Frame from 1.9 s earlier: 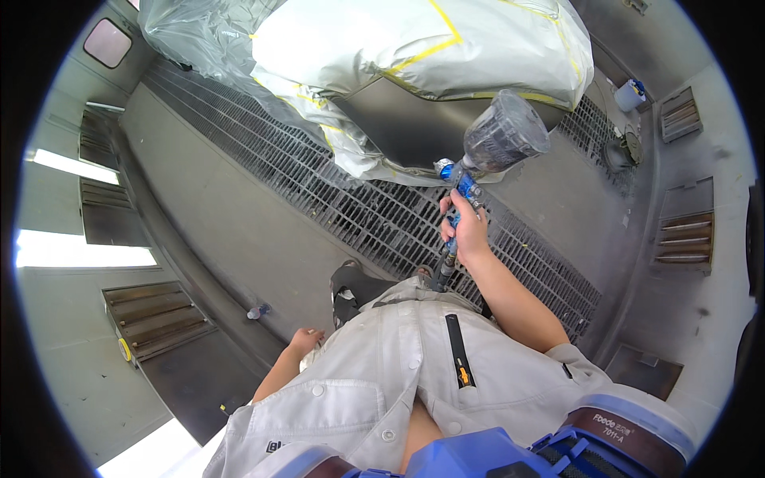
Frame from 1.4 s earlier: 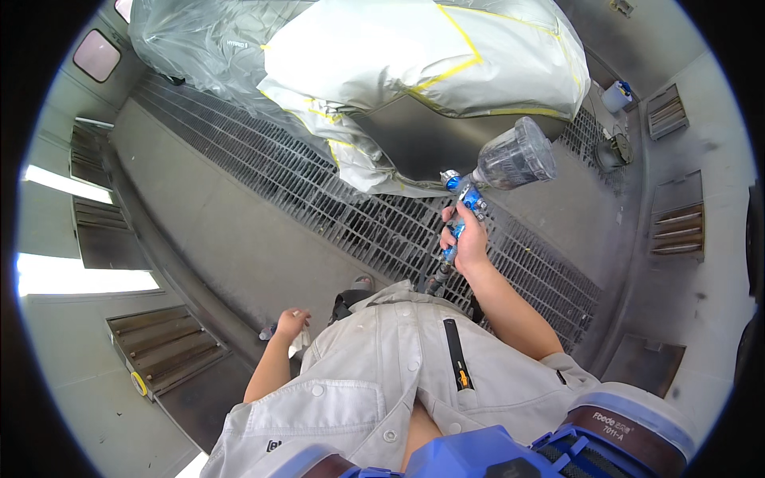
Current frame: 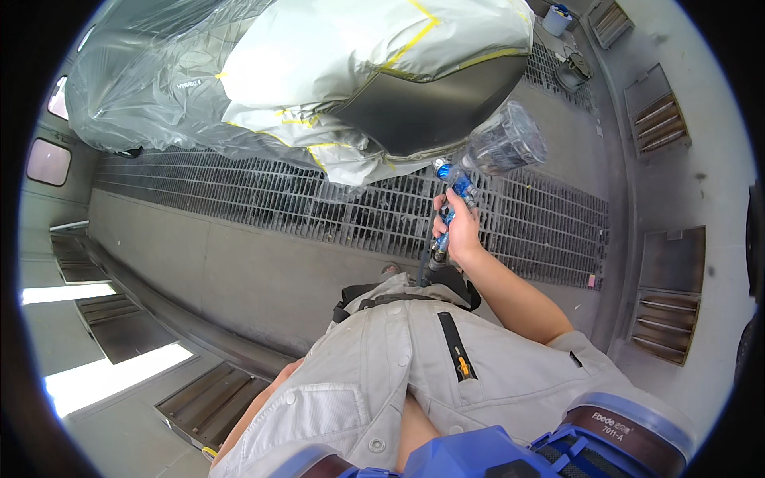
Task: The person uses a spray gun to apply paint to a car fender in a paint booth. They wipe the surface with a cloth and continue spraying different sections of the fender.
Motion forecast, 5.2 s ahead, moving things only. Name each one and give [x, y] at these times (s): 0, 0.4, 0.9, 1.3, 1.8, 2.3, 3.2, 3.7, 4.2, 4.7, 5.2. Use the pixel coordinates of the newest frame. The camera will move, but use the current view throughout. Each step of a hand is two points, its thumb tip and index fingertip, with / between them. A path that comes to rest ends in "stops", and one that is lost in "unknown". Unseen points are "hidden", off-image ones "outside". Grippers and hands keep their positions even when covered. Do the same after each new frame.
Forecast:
blue spray gun with paint cup: [461, 177] [468, 167] [496, 147] [502, 142] [477, 142] [475, 146] [455, 175] [490, 166] [534, 145] [546, 149] [522, 144]
off-white wiping cloth: hidden [309, 357] [361, 295] [359, 319] [402, 291] [340, 308] [325, 333] [353, 309] [385, 281] [389, 300] [432, 311]
blue-gray air hose: [424, 268] [440, 258] hidden hidden hidden hidden [427, 262] [459, 249] [506, 228] hidden hidden
left hand: [318, 361]/[324, 360] [330, 348]/[336, 345] [375, 296]/[376, 303] [377, 321]/[379, 315] [420, 294]/[433, 275] [351, 270]/[352, 272] [329, 305]/[326, 307] [350, 320]/[344, 321] [393, 286]/[389, 275] [427, 287]/[430, 272] [443, 305]/[439, 304]
right hand: [450, 190]/[444, 201] [459, 183]/[451, 196] [487, 160]/[480, 173] [492, 154]/[485, 166] [470, 157]/[464, 168] [466, 158]/[461, 170] [446, 192]/[440, 201] [479, 179]/[473, 190] [527, 156]/[520, 165] [541, 161]/[535, 170] [519, 157]/[515, 169]

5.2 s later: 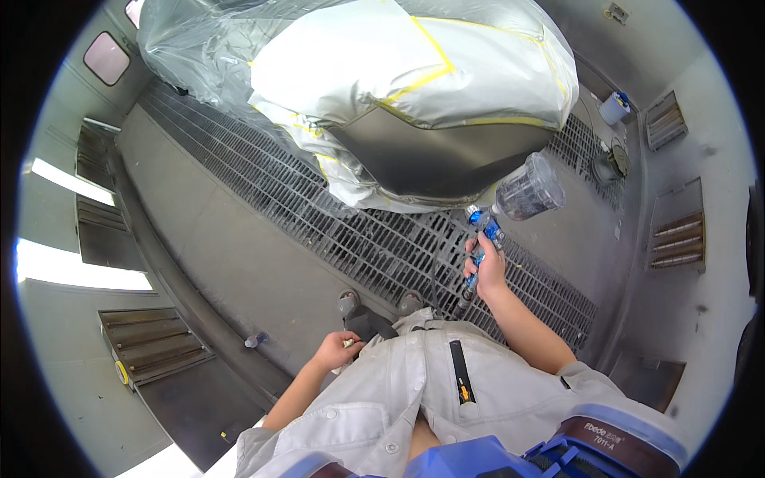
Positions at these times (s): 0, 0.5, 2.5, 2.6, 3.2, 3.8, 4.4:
blue spray gun with paint cup: [491, 221] [493, 222] [377, 211] [378, 212] [407, 209] [391, 200] [360, 198]
off-white wiping cloth: [348, 347] hidden [308, 290] [308, 291] [333, 276] [325, 274] [252, 316]
left hand: [360, 345]/[358, 344] [333, 364]/[330, 369] [334, 272]/[343, 277] [334, 274]/[343, 279] [357, 268]/[361, 267] [349, 261]/[355, 262] [275, 308]/[278, 306]
right hand: [482, 234]/[474, 244] [486, 238]/[478, 246] [401, 229]/[353, 224] [400, 231]/[352, 227] [426, 225]/[382, 217] [410, 213]/[369, 210] [381, 211]/[342, 215]

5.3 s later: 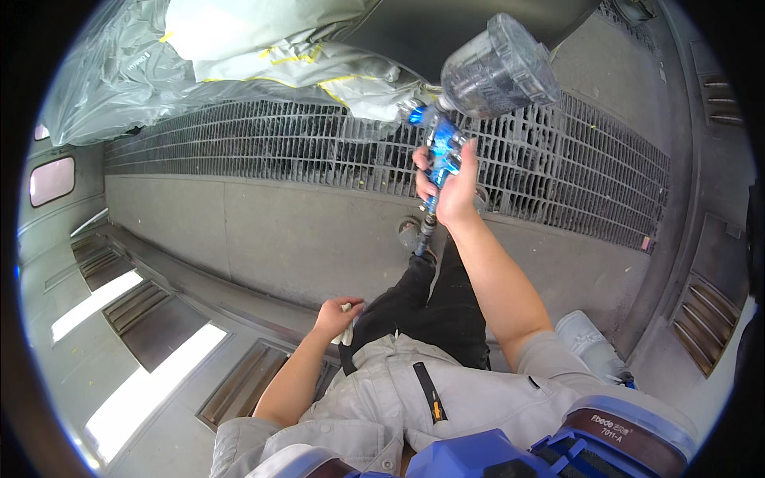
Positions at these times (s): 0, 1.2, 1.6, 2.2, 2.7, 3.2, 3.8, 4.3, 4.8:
blue spray gun with paint cup: [446, 129] [561, 130] [545, 146] [505, 148] [513, 165] [485, 175] [452, 168] [461, 158] [460, 147]
off-white wiping cloth: [347, 327] [434, 349] [444, 328] [450, 201] [442, 199] [405, 209] [402, 193] stops
blue-gray air hose: [421, 249] [497, 228] [507, 220] [455, 219] [436, 228] [422, 237] [408, 233] [409, 221] [416, 219]
left hand: [359, 308]/[359, 302] [431, 358]/[434, 352] [439, 338]/[441, 332] [467, 193]/[471, 189] [459, 193]/[465, 186] [424, 198]/[424, 197] [398, 183]/[412, 176] [407, 188]/[417, 186] [402, 187]/[414, 186]
right hand: [475, 137]/[424, 155] [584, 152]/[528, 148] [568, 163]/[522, 159] [528, 163]/[481, 156] [531, 186]/[490, 161] [506, 196]/[468, 177] [481, 189]/[432, 179] [483, 177]/[441, 166] [478, 160]/[443, 156]

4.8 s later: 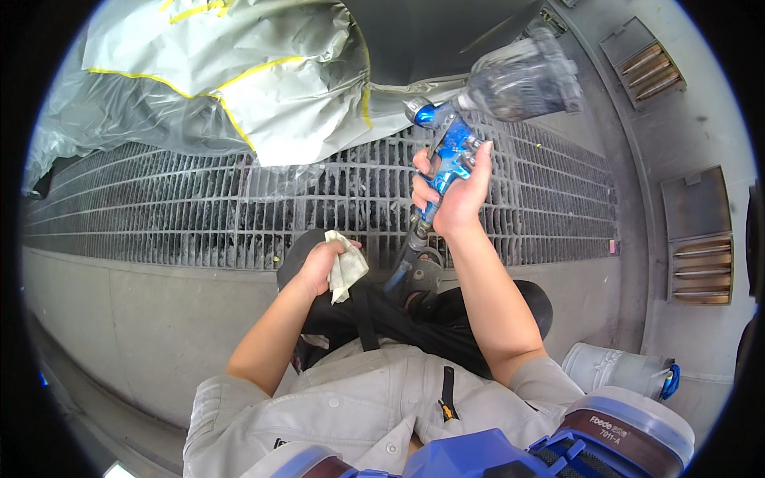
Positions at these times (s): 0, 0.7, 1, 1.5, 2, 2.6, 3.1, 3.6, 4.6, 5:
blue spray gun with paint cup: [458, 129] [495, 168] [532, 157] [568, 158] [596, 153] [621, 96] [637, 116] [609, 144] [550, 126] [569, 118]
off-white wiping cloth: [345, 266] [345, 275] [369, 287] [397, 307] [412, 304] [419, 277] [432, 269] [404, 280] [421, 267] [452, 264]
blue-gray air hose: [393, 281] [428, 302] [458, 302] [492, 297] [521, 280] [502, 250] [506, 239] [485, 268] [490, 230] [515, 214]
left hand: [342, 250]/[359, 246] [362, 250]/[361, 258] [393, 272]/[395, 275] [411, 303]/[428, 281] [436, 296]/[434, 284] [445, 270]/[440, 259] [456, 259]/[450, 249] [426, 273]/[423, 263] [438, 255]/[427, 246] [464, 251]/[454, 245]
right hand: [491, 143]/[426, 154] [519, 178]/[473, 181] [564, 171]/[505, 181] [590, 172]/[551, 168] [615, 172]/[577, 157] [643, 114]/[595, 89] [657, 132]/[619, 108] [630, 157]/[589, 145] [562, 130]/[534, 132] [581, 125]/[554, 124]

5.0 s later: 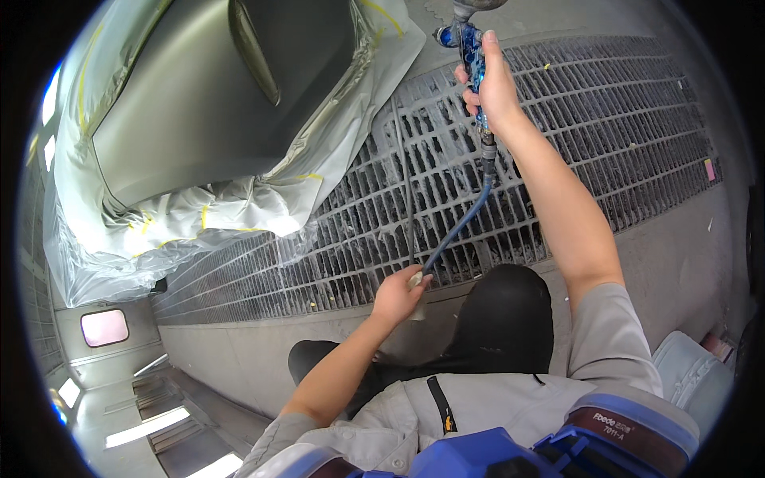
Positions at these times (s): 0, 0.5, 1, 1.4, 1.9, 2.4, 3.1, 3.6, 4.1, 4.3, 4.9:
blue spray gun with paint cup: [469, 38] [462, 15] outside hidden hidden hidden hidden hidden outside outside outside
off-white wiping cloth: [417, 299] [400, 300] [390, 358] [437, 367] [546, 234] [608, 103] [603, 21] [621, 47] [615, 71] [606, 86] [584, 151]
blue-gray air hose: [452, 235] [439, 235] [432, 279] [528, 294] outside hidden hidden outside outside outside [581, 30]
left hand: [429, 281]/[423, 273] [415, 284]/[409, 272] [414, 319]/[407, 303] [459, 327]/[459, 310] [556, 243]/[554, 212] [624, 98]/[600, 96] [610, 15]/[595, 21] [626, 41]/[612, 49] [618, 60]/[604, 75] [611, 74]/[599, 90] [597, 137]/[581, 151]
right hand: [491, 33]/[457, 64] [487, 9]/[452, 40] outside unknown

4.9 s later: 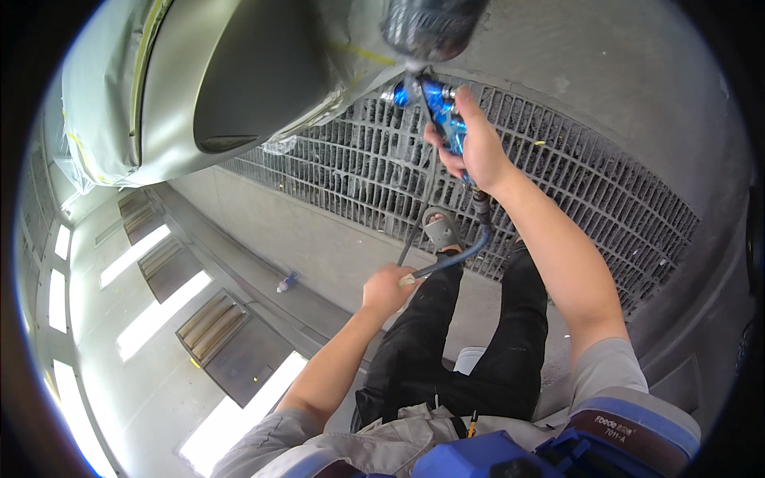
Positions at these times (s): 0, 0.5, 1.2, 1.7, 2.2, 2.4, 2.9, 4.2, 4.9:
blue spray gun with paint cup: [435, 93] [389, 153] [501, 74] outside outside outside [476, 72] outside hidden
off-white wiping cloth: [408, 280] [382, 291] [479, 251] [566, 138] [557, 183] [553, 209] [529, 243] [281, 430] hidden
blue-gray air hose: [449, 262] [408, 288] [540, 269] [662, 71] [648, 78] [620, 56] [592, 203] outside [552, 448]
left hand: [422, 281]/[414, 273] [391, 289]/[389, 283] [503, 227]/[502, 220] [568, 99]/[561, 97] [549, 128]/[532, 128] [545, 157]/[531, 155] [521, 195]/[511, 189] [241, 417]/[232, 387] outside
right hand: [462, 83]/[432, 132] [409, 142]/[385, 173] [559, 72]/[482, 110] outside outside outside [503, 63]/[480, 108] unknown

